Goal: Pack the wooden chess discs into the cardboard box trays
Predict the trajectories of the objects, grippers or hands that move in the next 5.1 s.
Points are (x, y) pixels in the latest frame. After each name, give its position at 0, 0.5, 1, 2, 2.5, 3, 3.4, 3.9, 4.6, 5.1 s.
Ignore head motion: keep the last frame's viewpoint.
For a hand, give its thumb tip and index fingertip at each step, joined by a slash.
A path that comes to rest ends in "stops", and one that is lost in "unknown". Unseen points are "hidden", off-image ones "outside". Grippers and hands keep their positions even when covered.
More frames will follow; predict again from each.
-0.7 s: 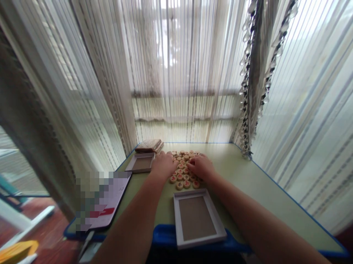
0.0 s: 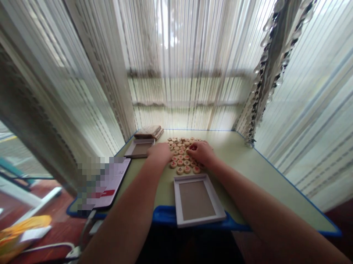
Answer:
left hand: (171, 154)/(164, 150) (168, 156)/(166, 152) (168, 154)/(168, 153) (165, 151)/(168, 151) (169, 156)/(167, 154) (170, 146)/(168, 149) (161, 131)/(163, 136) (163, 147)/(164, 147) (158, 148)/(162, 145) (168, 149)/(170, 150)
right hand: (186, 150)/(188, 150) (188, 148)/(186, 141) (191, 147)/(192, 147) (190, 147)/(191, 150) (193, 146)/(192, 148) (192, 152)/(192, 153) (185, 176)/(184, 175) (179, 163)/(178, 165) (182, 163)/(183, 163) (183, 158)/(183, 158)

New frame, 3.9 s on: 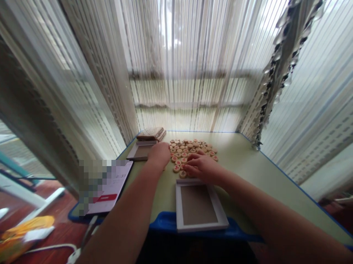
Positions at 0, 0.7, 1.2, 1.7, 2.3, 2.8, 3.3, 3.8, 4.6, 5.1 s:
white cardboard box tray: (199, 205) (199, 205) (199, 205) (195, 203) (198, 199) (199, 199) (199, 199) (199, 201) (196, 198) (196, 198)
wooden chess disc with red character: hidden hidden hidden hidden (191, 177) (189, 190) (186, 185) (185, 185) (182, 178) (182, 178)
left hand: (168, 150)/(169, 151) (163, 151)/(167, 149) (174, 153)/(175, 153) (185, 179)/(180, 177) (182, 172)/(177, 173) (178, 174)/(176, 175) (181, 173)/(178, 175) (181, 175)/(176, 177) (170, 159)/(166, 159) (164, 172)/(166, 170)
right hand: (185, 168)/(184, 170) (188, 168)/(190, 167) (189, 162)/(190, 163) (204, 148)/(202, 141) (194, 179)/(188, 175) (191, 190)/(189, 186) (188, 188)/(187, 182) (185, 187)/(187, 183) (184, 181)/(183, 178) (185, 178)/(181, 173)

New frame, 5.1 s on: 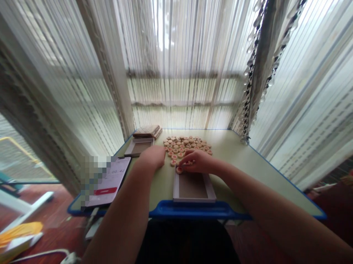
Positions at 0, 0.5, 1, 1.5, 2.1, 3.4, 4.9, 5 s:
left hand: (163, 165)/(164, 163) (183, 146)/(183, 140) (184, 143)/(182, 141) (182, 150)/(187, 150) (190, 158)/(187, 157) (185, 152)/(189, 151) (176, 147)/(180, 145) (176, 147)/(180, 146)
right hand: (183, 169)/(179, 165) (183, 167)/(180, 164) (193, 146)/(193, 146) (194, 157)/(192, 157) (198, 162)/(194, 160) (202, 142)/(202, 143) (204, 145)/(199, 145) (208, 143)/(203, 142)

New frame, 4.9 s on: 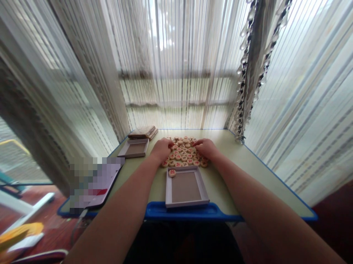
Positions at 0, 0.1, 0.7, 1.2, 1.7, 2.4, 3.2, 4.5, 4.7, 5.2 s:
left hand: (169, 148)/(174, 146) (170, 148)/(174, 146) (170, 146)/(173, 144) (175, 145)/(173, 146) (168, 146)/(171, 146) (169, 146)/(167, 147) (171, 147)/(167, 149) (168, 144)/(171, 146) stops
right hand: (198, 146)/(193, 145) (202, 143)/(197, 142) (198, 144)/(200, 142) (194, 143)/(192, 143) (190, 146)/(191, 146) (192, 145)/(187, 143) (206, 141)/(201, 137) (204, 142)/(204, 138) (204, 142)/(201, 138) (207, 146)/(206, 145)

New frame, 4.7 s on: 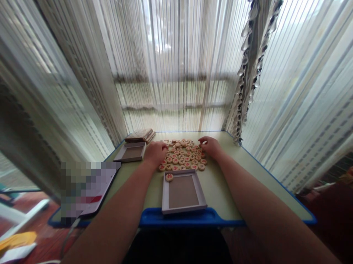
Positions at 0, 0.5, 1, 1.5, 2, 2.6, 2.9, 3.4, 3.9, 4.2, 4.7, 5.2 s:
left hand: (165, 148)/(167, 149) (164, 148)/(167, 149) (163, 148)/(165, 149) (150, 145)/(156, 143) (144, 144)/(151, 142) (161, 150)/(164, 150) (160, 152)/(164, 152) (153, 145)/(160, 140) (170, 149)/(178, 146) (160, 147)/(164, 145) (154, 147)/(158, 145) (154, 146)/(158, 145)
right hand: (201, 145)/(198, 141) (204, 149)/(203, 148) (202, 147)/(202, 145) (201, 148)/(199, 146) (202, 147)/(198, 146) (203, 148)/(202, 143) (203, 150)/(198, 147) (201, 147)/(197, 145) (189, 147)/(184, 146) (177, 145)/(176, 142) (176, 146)/(175, 146) (170, 144)/(170, 144)

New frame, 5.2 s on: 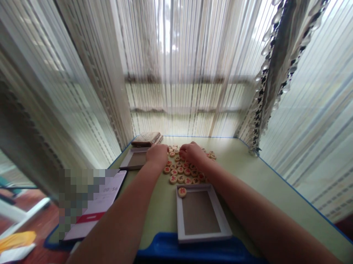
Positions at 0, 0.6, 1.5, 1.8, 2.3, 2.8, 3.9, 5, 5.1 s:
wooden chess disc: hidden hidden hidden hidden hidden hidden (186, 148) (192, 202) (193, 204)
left hand: (164, 153)/(168, 151) (164, 153)/(167, 152) (164, 152)/(165, 153) (169, 153)/(166, 155) (169, 154)/(166, 155) (169, 151)/(167, 154) (170, 145)/(166, 147) (178, 188)/(178, 187) (179, 187)/(178, 186)
right hand: (181, 151)/(180, 151) (185, 153)/(186, 153) (186, 154)/(184, 155) (190, 150)/(188, 147) (194, 149)/(194, 148) (195, 155)/(194, 154) (185, 148)/(185, 147) (196, 204)/(194, 196) (196, 204)/(193, 198)

